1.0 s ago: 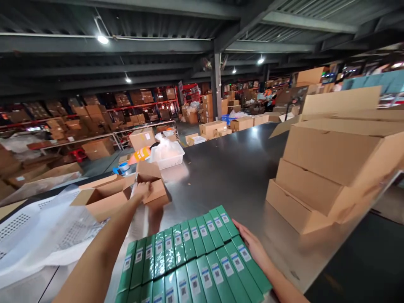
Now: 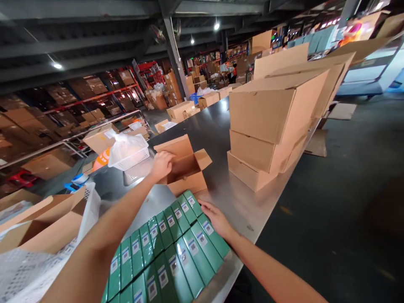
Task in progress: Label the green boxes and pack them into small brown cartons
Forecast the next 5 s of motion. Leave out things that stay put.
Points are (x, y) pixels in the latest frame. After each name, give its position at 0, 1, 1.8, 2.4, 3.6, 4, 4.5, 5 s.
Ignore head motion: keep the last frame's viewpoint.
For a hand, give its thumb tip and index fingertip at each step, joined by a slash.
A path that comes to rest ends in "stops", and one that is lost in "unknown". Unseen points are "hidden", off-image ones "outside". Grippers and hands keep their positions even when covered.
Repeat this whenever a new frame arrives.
small brown carton: (183, 171) (206, 166) (202, 167) (202, 167) (199, 167) (197, 169) (178, 185) (178, 185)
bunch of four green boxes: (202, 250) (202, 250) (202, 250) (191, 268) (149, 270) (149, 270) (149, 270) (153, 269)
bunch of four green boxes: (165, 277) (165, 277) (165, 277) outside outside stops
bunch of four green boxes: (131, 295) (131, 295) (131, 295) outside outside stops
left hand: (169, 163)/(177, 158) (199, 176)/(194, 172) (82, 271)/(82, 259) outside outside outside outside outside
right hand: (201, 206)/(196, 201) (201, 207)/(196, 202) (212, 207)/(212, 203) (198, 248)/(215, 244) (193, 178)/(200, 174) (194, 179)/(202, 175) (166, 261)/(165, 221) (173, 284)/(166, 248)

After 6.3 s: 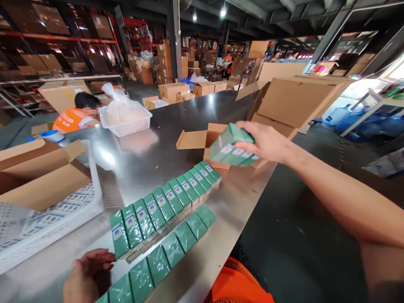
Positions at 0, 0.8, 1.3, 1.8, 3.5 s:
bunch of four green boxes: (234, 147) (220, 144) (215, 150) (210, 155) (210, 155)
bunch of four green boxes: (186, 236) (186, 236) (186, 236) (183, 241) (209, 155)
bunch of four green boxes: (129, 286) (129, 286) (129, 286) (128, 297) (175, 241)
left hand: (79, 254)/(102, 255) (84, 249)/(104, 253) (85, 251)/(101, 259) (87, 287)/outside (131, 287)/(157, 284)
right hand: (231, 147)/(229, 129) (207, 142)/(211, 133) (212, 159)/(210, 144) (185, 274)/(164, 229) (184, 210)/(172, 179)

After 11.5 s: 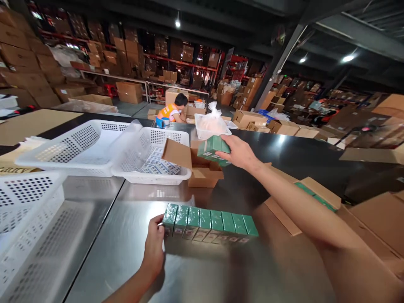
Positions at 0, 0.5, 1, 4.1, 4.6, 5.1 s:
bunch of four green boxes: (213, 149) (212, 164) (206, 180) (226, 183) stops
bunch of four green boxes: (234, 226) (234, 226) (234, 226) (226, 173) (229, 175) (229, 175)
bunch of four green boxes: (186, 221) (186, 221) (186, 221) (186, 221) (192, 223) (192, 227)
left hand: (160, 224)/(164, 217) (162, 221)/(167, 215) (162, 222)/(165, 216) (173, 239)/(178, 222) (177, 245)/(180, 223) (171, 244)/(180, 226)
right hand: (214, 151)/(218, 137) (206, 161)/(206, 151) (208, 199)/(199, 172) (213, 182)/(215, 160) (190, 242)/(189, 205) (192, 240)/(193, 214)

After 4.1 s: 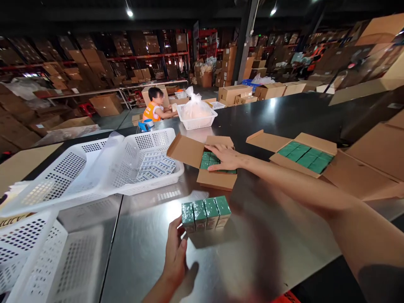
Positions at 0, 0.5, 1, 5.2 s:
right hand: (207, 170)/(204, 147) (195, 236)/(189, 199) (197, 233)/(194, 207) unknown

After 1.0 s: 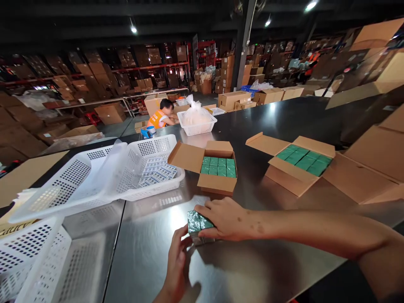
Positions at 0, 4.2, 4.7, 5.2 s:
bunch of four green boxes: (203, 222) hidden (220, 152) (219, 155)

